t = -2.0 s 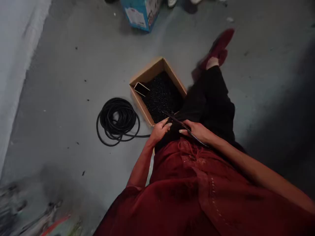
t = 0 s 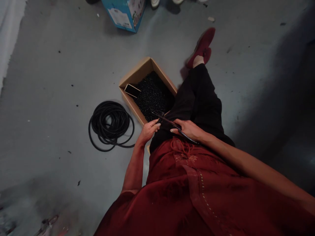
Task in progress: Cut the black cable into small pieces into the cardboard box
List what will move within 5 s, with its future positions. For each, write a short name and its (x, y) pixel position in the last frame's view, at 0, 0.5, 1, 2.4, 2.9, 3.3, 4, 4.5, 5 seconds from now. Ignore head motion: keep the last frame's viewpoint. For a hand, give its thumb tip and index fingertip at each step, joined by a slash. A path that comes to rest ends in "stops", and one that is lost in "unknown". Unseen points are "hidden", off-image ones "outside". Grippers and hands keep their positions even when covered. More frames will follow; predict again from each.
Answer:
black scissors: (175, 126) (174, 126) (183, 126) (182, 126) (179, 127) (178, 127) (168, 123) (173, 123) (174, 125)
coiled black cable: (111, 125) (111, 125) (111, 125) (111, 123) (106, 126) (101, 123) (113, 114) (109, 125) (109, 125)
left hand: (160, 124)/(162, 121) (159, 123)/(161, 121) (160, 121)/(160, 113) (163, 122)/(163, 117) (161, 122)/(163, 117) (160, 121)/(162, 117) (157, 122)/(156, 119) (162, 121)/(164, 120) (162, 122)/(163, 118)
right hand: (171, 130)/(174, 128) (170, 129)/(174, 127) (179, 130)/(179, 126) (178, 130)/(179, 127) (176, 132)/(178, 128) (173, 131)/(175, 125) (167, 135)/(168, 119) (171, 133)/(172, 123) (171, 133)/(171, 123)

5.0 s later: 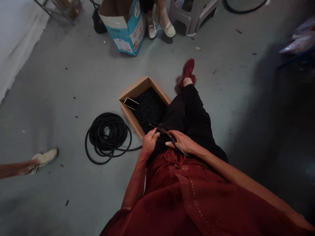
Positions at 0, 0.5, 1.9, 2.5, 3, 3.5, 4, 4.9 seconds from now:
black scissors: (170, 136) (171, 138) (167, 135) (165, 123) (170, 119) (169, 118) (173, 127) (170, 135)
left hand: (158, 133)/(159, 129) (158, 135)/(159, 130) (156, 133)/(156, 129) (160, 136)/(159, 132) (163, 139)/(160, 132) (160, 136)/(161, 132) unknown
right hand: (167, 143)/(167, 134) (166, 143)/(167, 136) (165, 139)/(168, 137) (162, 133)/(161, 125) (167, 129)/(166, 122) (167, 127)/(166, 123) (171, 132)/(170, 127) (166, 144)/(164, 133)

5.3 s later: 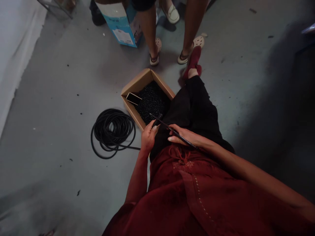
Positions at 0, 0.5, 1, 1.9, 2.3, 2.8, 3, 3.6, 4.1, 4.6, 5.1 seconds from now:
left hand: (155, 127)/(156, 120) (154, 127)/(155, 120) (155, 127)/(156, 120) (156, 127)/(157, 121) (156, 127)/(157, 121) (156, 128)/(157, 123) (156, 129)/(157, 123) (159, 130)/(160, 125) stops
right hand: (169, 140)/(167, 129) (169, 139)/(167, 128) (169, 138)/(167, 128) (167, 134)/(170, 132) (168, 133)/(171, 132) (174, 135)/(175, 130) (175, 139)/(175, 134) (171, 141)/(173, 134) (170, 137)/(173, 134) stops

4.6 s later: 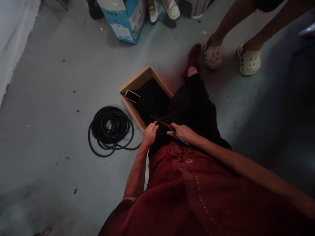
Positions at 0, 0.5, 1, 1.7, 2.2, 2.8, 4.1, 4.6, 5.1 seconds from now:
black scissors: (171, 129) (172, 130) (171, 115) (176, 119) (178, 130) (175, 129) (172, 128) (175, 126) (179, 130)
left hand: (157, 126)/(159, 122) (157, 126)/(159, 121) (163, 129)/(164, 120) (158, 127)/(158, 121) (158, 127)/(158, 122) (158, 128)/(159, 123) (158, 128)/(159, 123) (157, 127)/(156, 123) (156, 125)/(157, 123)
right hand: (168, 133)/(171, 130) (168, 132)/(172, 131) (165, 123)/(167, 117) (173, 124)/(172, 120) (172, 136)/(172, 127) (169, 134)/(169, 127) (169, 132)/(173, 130) (172, 129)/(174, 128) (174, 134)/(177, 130)

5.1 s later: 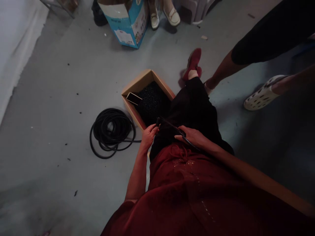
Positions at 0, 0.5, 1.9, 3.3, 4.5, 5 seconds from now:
black scissors: (180, 132) (176, 132) (173, 130) (178, 129) (179, 114) (180, 113)
left hand: (157, 127)/(159, 125) (159, 127)/(160, 124) (160, 128)/(158, 124) (155, 126)/(155, 122) (169, 131)/(168, 124) (158, 126)/(157, 122)
right hand: (176, 136)/(178, 133) (171, 136)/(175, 132) (169, 134)/(174, 132) (174, 133)/(177, 133) (173, 121)/(175, 116) (174, 119)/(175, 116)

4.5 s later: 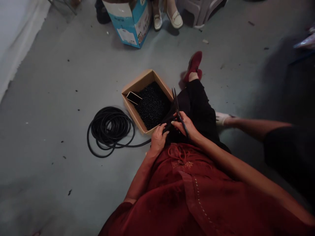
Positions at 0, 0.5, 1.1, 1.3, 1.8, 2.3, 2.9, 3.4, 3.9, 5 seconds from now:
black scissors: (179, 115) (179, 114) (176, 132) (174, 131) (172, 130) (181, 116) (182, 113) (184, 112) (181, 111) (181, 112)
left hand: (168, 132)/(167, 124) (157, 126)/(156, 122) (153, 125)/(153, 120) (155, 126)/(155, 121) (157, 127)/(158, 122) (163, 126)/(162, 121) (163, 137)/(162, 131) (160, 142)/(161, 137) (185, 152)/(190, 144) (170, 131)/(169, 124)
right hand: (172, 122)/(174, 117) (174, 120)/(174, 117) (172, 139)/(172, 129) (169, 138)/(170, 129) (167, 136)/(167, 129) (174, 125)/(175, 118) (173, 122)/(175, 115) (175, 120)/(177, 113) (172, 118)/(174, 111) (173, 121)/(174, 114)

